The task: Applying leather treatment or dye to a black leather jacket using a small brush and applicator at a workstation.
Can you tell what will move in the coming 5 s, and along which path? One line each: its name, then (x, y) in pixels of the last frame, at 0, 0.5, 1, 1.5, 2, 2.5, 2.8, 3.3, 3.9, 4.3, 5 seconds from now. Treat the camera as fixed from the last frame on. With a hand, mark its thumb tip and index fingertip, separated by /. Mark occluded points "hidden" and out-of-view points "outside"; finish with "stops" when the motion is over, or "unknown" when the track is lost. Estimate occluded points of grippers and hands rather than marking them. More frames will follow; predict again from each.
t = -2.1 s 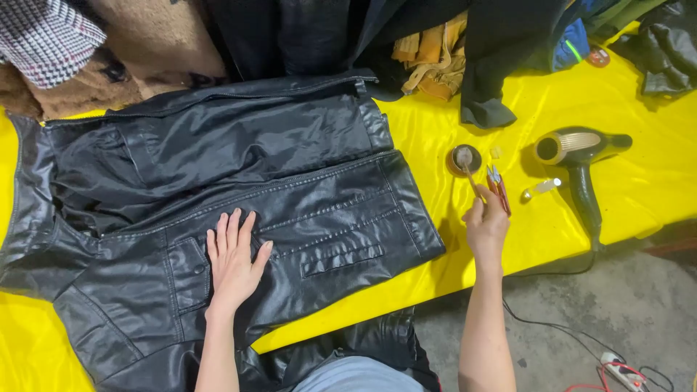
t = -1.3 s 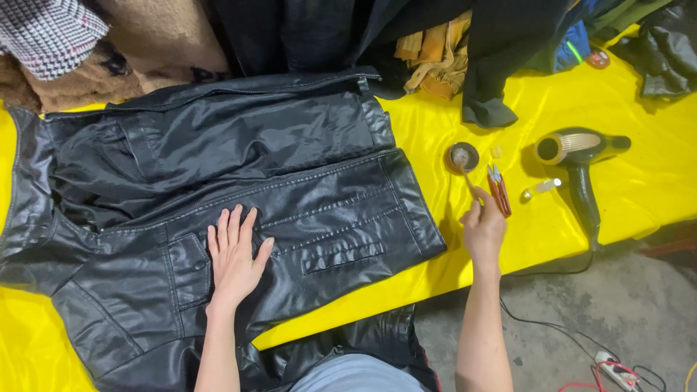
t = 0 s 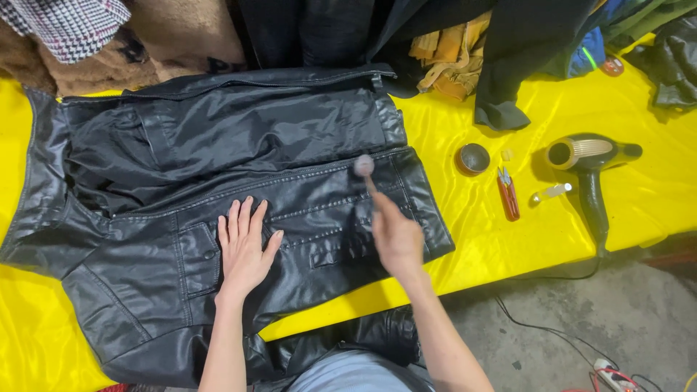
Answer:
wooden-handled dauber brush with fluffy tip: (374, 194) (349, 213) (374, 215) (360, 198) (345, 205) (343, 204) (327, 208) (368, 188) (379, 187) (399, 188) (416, 191)
right hand: (378, 219)/(373, 197) (356, 237)/(348, 218) (385, 245)/(376, 221) (365, 229)/(358, 204) (354, 230)/(343, 213) (351, 227)/(345, 208) (342, 233)/(330, 216) (379, 206)/(370, 190) (393, 201)/(383, 190) (420, 199)/(408, 193) (436, 211)/(425, 199)

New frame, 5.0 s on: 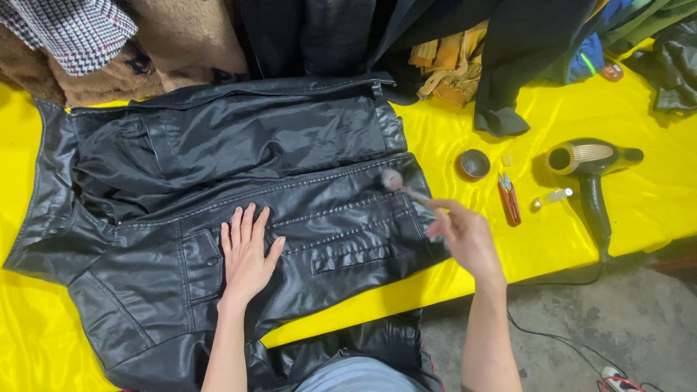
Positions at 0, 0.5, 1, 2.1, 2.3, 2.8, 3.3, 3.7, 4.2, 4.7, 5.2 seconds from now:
wooden-handled dauber brush with fluffy tip: (417, 197) (406, 188) (353, 208) (375, 207) (379, 208) (393, 207) (372, 213) (366, 209) (337, 213) (374, 197) (368, 200)
right hand: (437, 216)/(426, 204) (417, 207)/(408, 200) (362, 228)/(357, 218) (373, 239)/(367, 218) (380, 239)/(374, 214) (395, 241)/(388, 215) (367, 255)/(364, 216) (363, 242)/(358, 216) (347, 241)/(335, 218) (380, 223)/(372, 202) (368, 224)/(363, 204)

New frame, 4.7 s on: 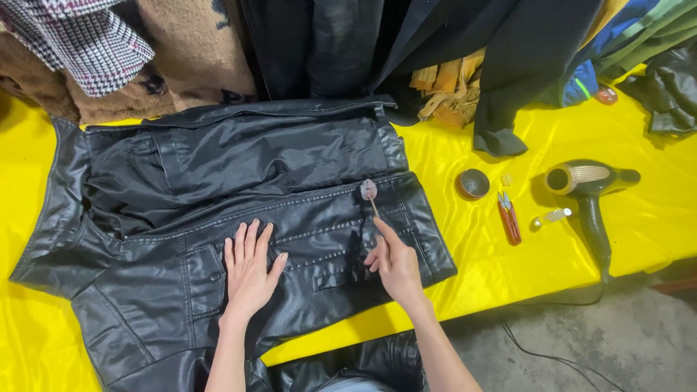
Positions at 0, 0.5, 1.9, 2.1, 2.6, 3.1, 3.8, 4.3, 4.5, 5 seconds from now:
wooden-handled dauber brush with fluffy tip: (377, 216) (371, 219) (388, 226) (366, 222) (351, 230) (379, 230) (357, 234) (367, 229) (354, 228) (346, 235)
right hand: (382, 241)/(374, 220) (370, 243)/(366, 222) (393, 256)/(383, 231) (368, 253)/(359, 228) (359, 257)/(345, 239) (391, 255)/(375, 237) (365, 260)/(351, 242) (378, 253)/(362, 234) (360, 258)/(348, 237) (358, 264)/(342, 246)

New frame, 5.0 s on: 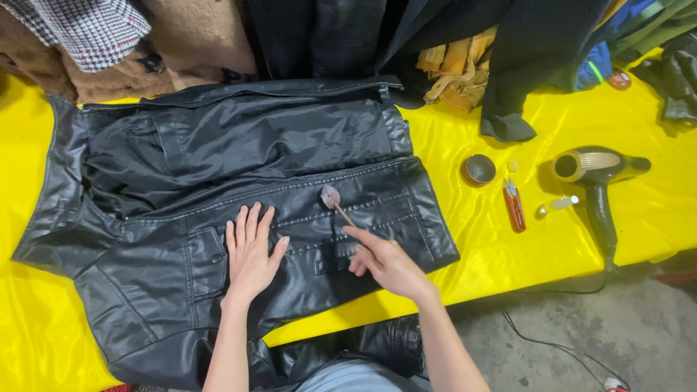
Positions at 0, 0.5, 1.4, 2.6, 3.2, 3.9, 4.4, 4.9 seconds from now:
wooden-handled dauber brush with fluffy tip: (347, 220) (435, 192) (504, 198) (496, 201) (363, 209) (367, 214) (352, 227) (350, 229)
right hand: (359, 249)/(343, 231) (439, 223)/(438, 197) (507, 210)/(504, 197) (496, 213)/(497, 201) (370, 233)/(364, 215) (374, 241)/(367, 221) (367, 262)/(357, 237) (365, 262)/(355, 235)

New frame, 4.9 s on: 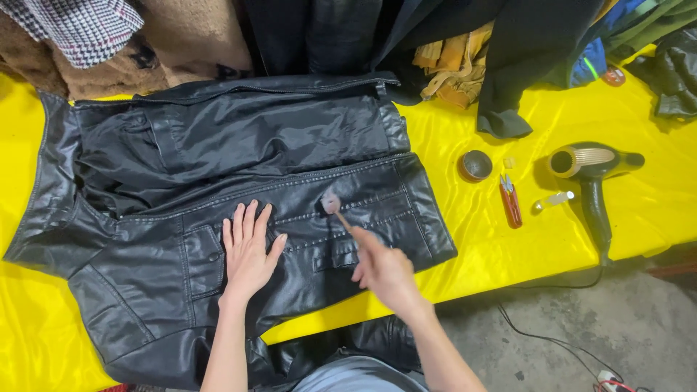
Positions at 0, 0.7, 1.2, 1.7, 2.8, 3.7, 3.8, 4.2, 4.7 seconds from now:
wooden-handled dauber brush with fluffy tip: (346, 225) (373, 201) (347, 215) (350, 206) (408, 203) (383, 205) (381, 210) (392, 214) (413, 215)
right hand: (362, 259)/(352, 232) (380, 235)/(374, 206) (359, 247)/(349, 224) (367, 233)/(355, 215) (424, 230)/(412, 210) (392, 226)/(383, 212) (390, 234)/(384, 222) (407, 228)/(400, 221) (425, 230)/(420, 221)

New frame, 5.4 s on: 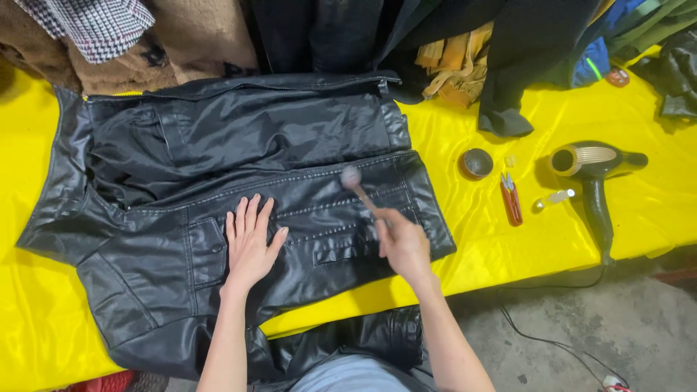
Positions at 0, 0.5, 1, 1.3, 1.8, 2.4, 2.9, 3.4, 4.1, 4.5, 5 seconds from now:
wooden-handled dauber brush with fluffy tip: (368, 203) (382, 198) (501, 182) (501, 192) (476, 193) stops
small clear spray bottle with white nozzle: (554, 198) (554, 198) (554, 198) (554, 198) (554, 198) (443, 181) (380, 197) (376, 191) (395, 181) (384, 182) (360, 190)
right hand: (378, 225)/(372, 218) (391, 220)/(386, 213) (506, 207)/(502, 199) (502, 206)/(503, 201) (544, 201)/(593, 201) (437, 183)/(446, 163) (379, 196)/(378, 175) (365, 182)/(369, 176) (383, 177)/(386, 165) (374, 180)/(371, 173) (349, 189)/(352, 178)

